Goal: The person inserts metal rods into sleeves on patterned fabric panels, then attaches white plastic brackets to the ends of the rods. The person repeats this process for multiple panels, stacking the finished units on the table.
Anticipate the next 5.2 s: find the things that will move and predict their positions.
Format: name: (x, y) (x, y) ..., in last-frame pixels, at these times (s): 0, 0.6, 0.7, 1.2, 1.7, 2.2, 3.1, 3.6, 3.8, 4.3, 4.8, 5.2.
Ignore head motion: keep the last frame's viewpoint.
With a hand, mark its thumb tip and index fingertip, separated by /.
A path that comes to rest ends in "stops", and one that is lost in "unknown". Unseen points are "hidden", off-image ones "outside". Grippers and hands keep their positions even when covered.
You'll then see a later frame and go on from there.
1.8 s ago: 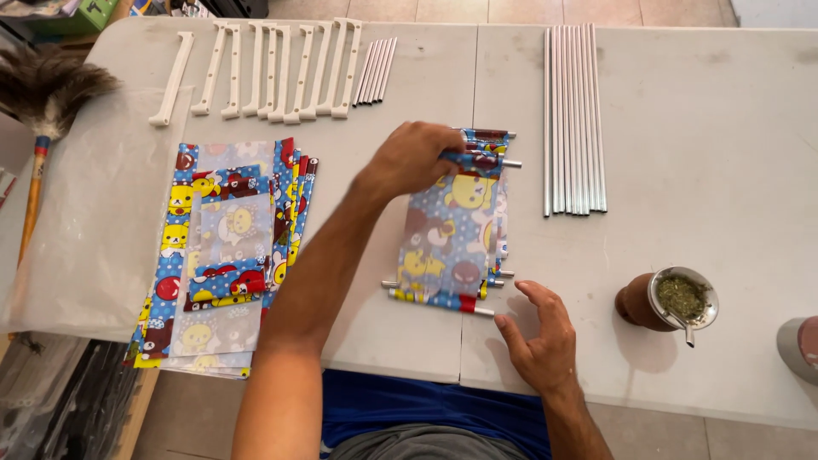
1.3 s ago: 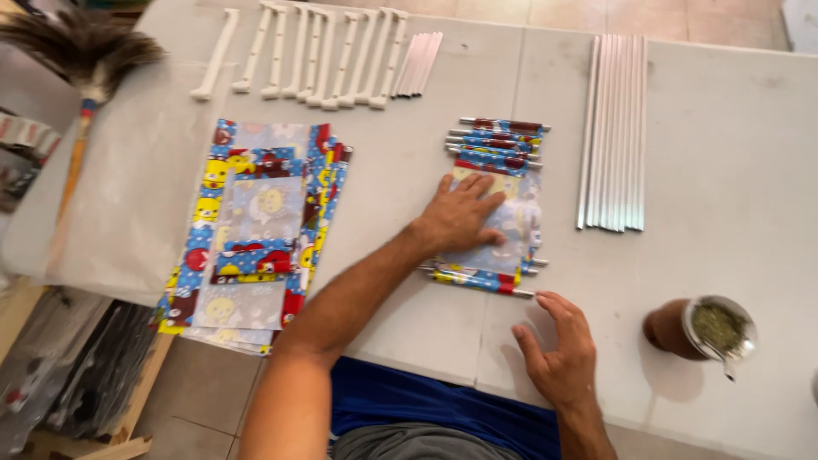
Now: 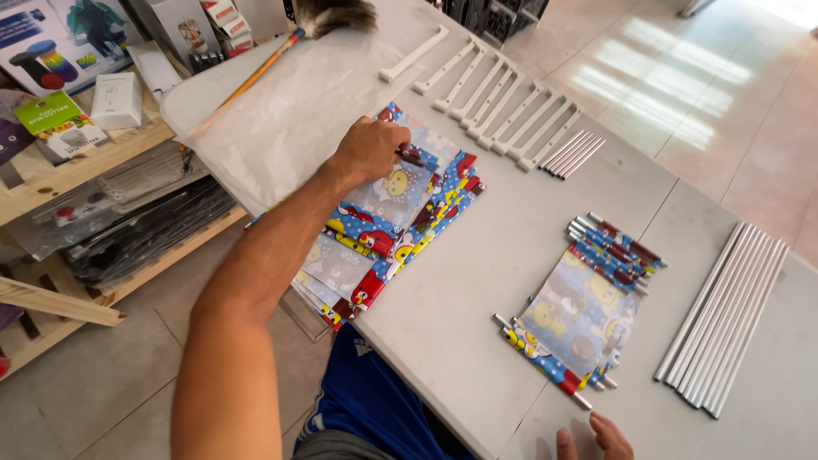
cartoon-print fabric panel: (382, 198) (562, 327) (556, 342) (541, 318) (541, 318) (541, 318) (555, 321) (552, 337) (554, 338) (552, 339) (545, 351) (547, 332)
short metal rod: (583, 158) (583, 158) (583, 158) (583, 158) (596, 147) (623, 203) (677, 318) (649, 327) (642, 324) (641, 323) (628, 327) (639, 321)
short metal rod: (578, 156) (578, 156) (578, 156) (578, 156) (590, 145) (614, 199) (686, 325) (655, 335) (648, 337) (640, 337) (620, 336) (679, 337)
left hand: (396, 158)/(401, 153) (582, 275)/(589, 269) (599, 282)/(610, 273) (571, 176)/(565, 165) (573, 164)/(570, 152) (591, 224)/(574, 238) (588, 282)/(595, 285) (617, 307)/(601, 294) (620, 309)/(600, 298) (618, 305)/(597, 302) (611, 319)/(597, 309) (613, 308)/(601, 296)
right hand: (562, 426)/(596, 414) (574, 429)/(604, 418) (578, 426)/(610, 417) (581, 420)/(609, 412) (572, 416)/(606, 405) (613, 425)/(639, 413) (678, 333)/(672, 335) (663, 337)/(656, 327) (659, 338)/(655, 326) (667, 339)/(659, 327) (653, 344)/(649, 334) (697, 348)/(693, 343)

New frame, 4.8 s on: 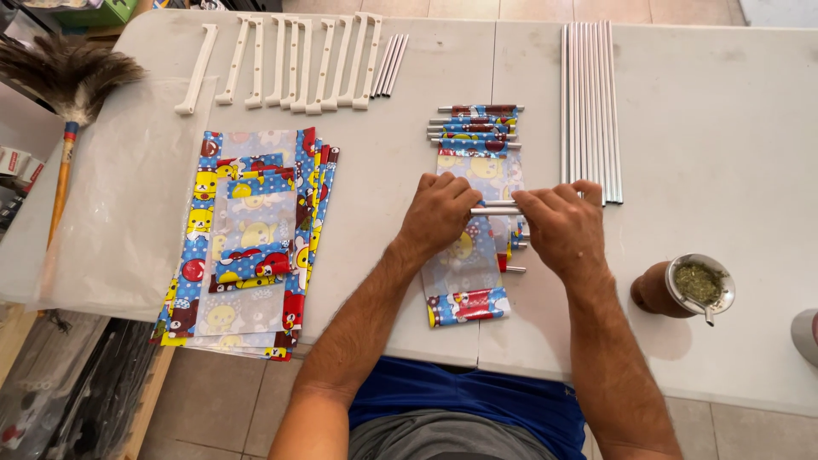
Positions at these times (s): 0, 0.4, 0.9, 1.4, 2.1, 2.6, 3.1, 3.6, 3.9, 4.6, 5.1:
cartoon-print fabric panel: (461, 262) (454, 245) (457, 252) (466, 241) (460, 238) (459, 225) stops
short metal rod: (496, 203) (502, 192) (450, 199) (471, 185) stops
short metal rod: (504, 211) (545, 179) (499, 189) (516, 187) (512, 189) (529, 187) (495, 273) (490, 275) (490, 273) (488, 280) (496, 281)
left hand: (484, 204)/(473, 202) (480, 194)/(471, 188) (493, 200)/(485, 197) (490, 288)/(480, 265) (470, 301)/(480, 281) (456, 264)/(461, 258) (460, 255)/(464, 245) (461, 255)/(466, 241) (462, 250)/(464, 247) (481, 278)/(465, 268) (485, 272)/(477, 272)
right hand: (523, 202)/(514, 198) (555, 183)/(551, 180) (503, 200)/(492, 193) (522, 197)/(513, 193) (518, 200)/(512, 196) (527, 194)/(528, 190) (512, 287)/(505, 274) (510, 289)/(501, 279) (511, 285)/(504, 279) (502, 284)/(497, 278) (490, 286)/(507, 279)

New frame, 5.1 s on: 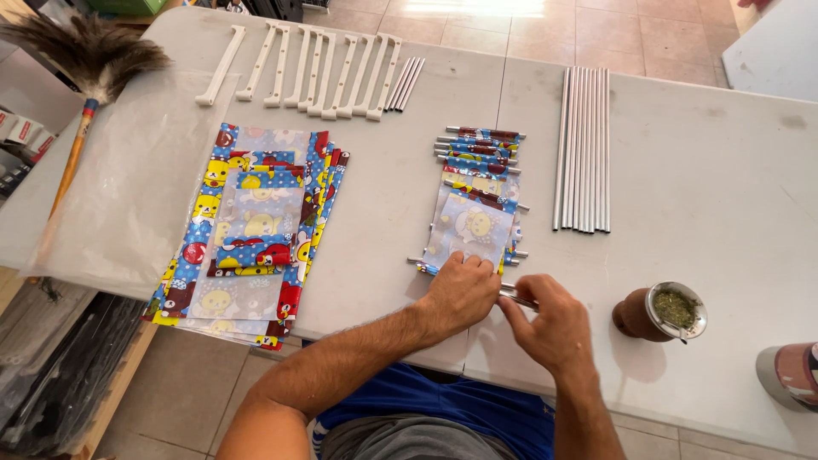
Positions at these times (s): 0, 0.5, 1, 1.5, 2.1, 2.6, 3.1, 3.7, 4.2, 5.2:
cartoon-print fabric panel: (469, 235) (469, 242) (463, 255) (468, 237) (460, 214) (460, 214) (460, 214) (460, 214) hidden hidden
cartoon-print fabric panel: (259, 217) (259, 217) (259, 217) (259, 217) (260, 222) (392, 322) (446, 259) (446, 259) (446, 259) (436, 267)
short metal rod: (486, 197) (486, 197) (487, 207) (460, 178) stops
short metal rod: (507, 293) (486, 297) (466, 317) (464, 294) (464, 294) (464, 294) hidden hidden hidden hidden
short metal rod: (413, 84) (413, 84) (413, 84) (413, 84) (413, 84) (413, 84) (413, 84) (413, 92) (492, 139) (497, 220)
short metal rod: (408, 84) (408, 84) (408, 84) (408, 84) (408, 84) (408, 84) (408, 84) (407, 91) (508, 145) (517, 218)
left hand: (493, 286)/(484, 286) (491, 291)/(488, 290) (462, 308)/(461, 313) (425, 301)/(437, 280) (264, 210)/(262, 176) (370, 277)/(372, 272) (414, 117)/(411, 105) (400, 112)/(391, 112) (462, 196)/(462, 211) (447, 212)/(457, 213)
right hand: (500, 299)/(517, 293) (489, 259)/(495, 262) (505, 220)/(506, 211) (488, 190)/(486, 169) (488, 238)/(492, 220) (484, 258)/(481, 233) (480, 247)/(511, 209) (482, 240)/(500, 212) (504, 232)/(501, 213) (515, 231)/(511, 232)

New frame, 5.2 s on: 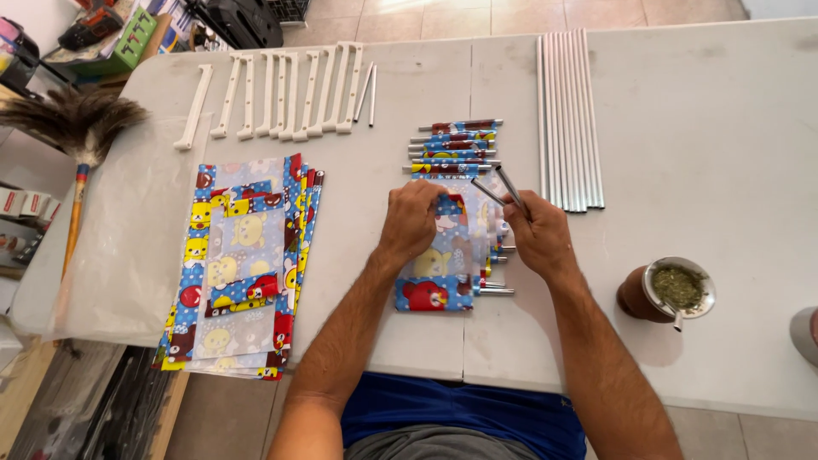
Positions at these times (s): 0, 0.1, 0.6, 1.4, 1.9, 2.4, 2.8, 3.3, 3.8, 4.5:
cartoon-print fabric panel: (435, 253) (436, 254) (432, 264) (434, 266) (431, 266) (427, 263) (426, 263) (426, 269) stops
short metal rod: (492, 195) (487, 201) (476, 210) (477, 212) (473, 213) (478, 212) (477, 215) (477, 218) (475, 220) (472, 224)
short metal rod: (513, 190) (507, 198) (500, 214) (503, 215) (497, 218) (490, 230) (487, 233) (485, 239) (484, 244) (484, 259)
left hand: (435, 196)/(447, 195) (433, 190)/(443, 191) (438, 207)/(448, 208) (437, 208)/(451, 214) (443, 211)/(448, 215) (460, 215)/(456, 212) (465, 219)/(459, 209) (464, 221)/(461, 213) (459, 219)/(467, 196) (457, 227)/(470, 201)
right hand: (505, 204)/(502, 205) (498, 207)/(495, 209) (494, 211)/(486, 210) (495, 213)/(486, 210) (495, 215)/(486, 210) (501, 213)/(496, 209) (504, 214)/(494, 212) (504, 219)/(492, 216) (505, 219)/(489, 218) (502, 225)/(489, 222)

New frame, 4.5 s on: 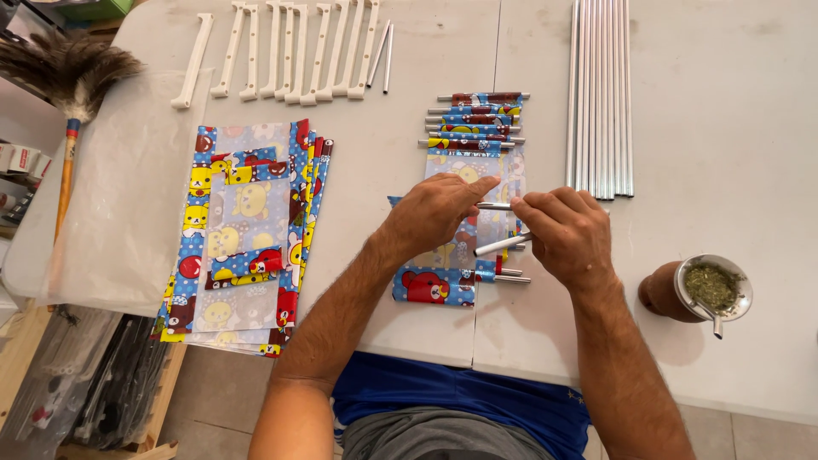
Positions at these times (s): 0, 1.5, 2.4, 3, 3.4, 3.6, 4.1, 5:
cartoon-print fabric panel: (436, 252) (467, 232) (450, 206) stops
short metal rod: (493, 206) (476, 178) (460, 160) stops
short metal rod: (504, 244) (532, 185) (491, 203) (486, 220) stops
left hand: (477, 209)/(494, 181) (521, 189)/(544, 168) (451, 217)/(448, 214) (471, 238)/(446, 215) (471, 250)/(451, 224) (471, 249)/(453, 224) (471, 251)/(455, 226) (467, 232)/(457, 229)
right hand: (527, 209)/(513, 206) (517, 184)/(520, 169) (504, 215)/(502, 211) (509, 221)/(493, 210) (505, 218)/(490, 212) (502, 219)/(487, 215) (507, 217)/(491, 212) (514, 215)/(495, 214)

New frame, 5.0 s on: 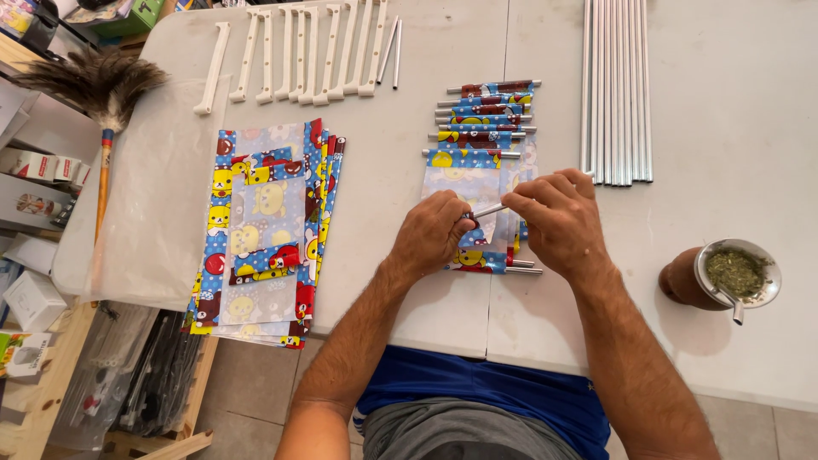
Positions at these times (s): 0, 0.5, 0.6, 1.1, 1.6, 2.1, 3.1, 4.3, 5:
cartoon-print fabric panel: (461, 194) (461, 195) (458, 197) (461, 209) (452, 212) (452, 212) hidden hidden hidden
cartoon-print fabric panel: (268, 217) (268, 217) (268, 217) (268, 217) (268, 217) (266, 214) (446, 235) (452, 205) (452, 205)
short metal rod: (492, 210) (493, 234) (486, 228) (470, 257) (459, 269) (459, 269) hidden hidden hidden
pair of short metal rods: (392, 52) (392, 52) (392, 52) (392, 52) (392, 52) (392, 52) (392, 52) (407, 53) (549, 179)
left hand: (475, 220)/(466, 218) (495, 236)/(480, 235) (486, 229)/(474, 228) (509, 248)/(505, 244) (364, 209)/(366, 204) (267, 195)/(265, 178) (438, 184)/(439, 162) (407, 72)/(395, 79) (508, 237)/(489, 254)
right hand: (523, 201)/(504, 201) (506, 236)/(497, 220) (520, 219)/(530, 197) (523, 205)/(507, 187) (473, 235)/(472, 208) (477, 221)/(483, 193) (480, 230)/(495, 175) (487, 196)/(499, 170) (545, 179)/(511, 198)

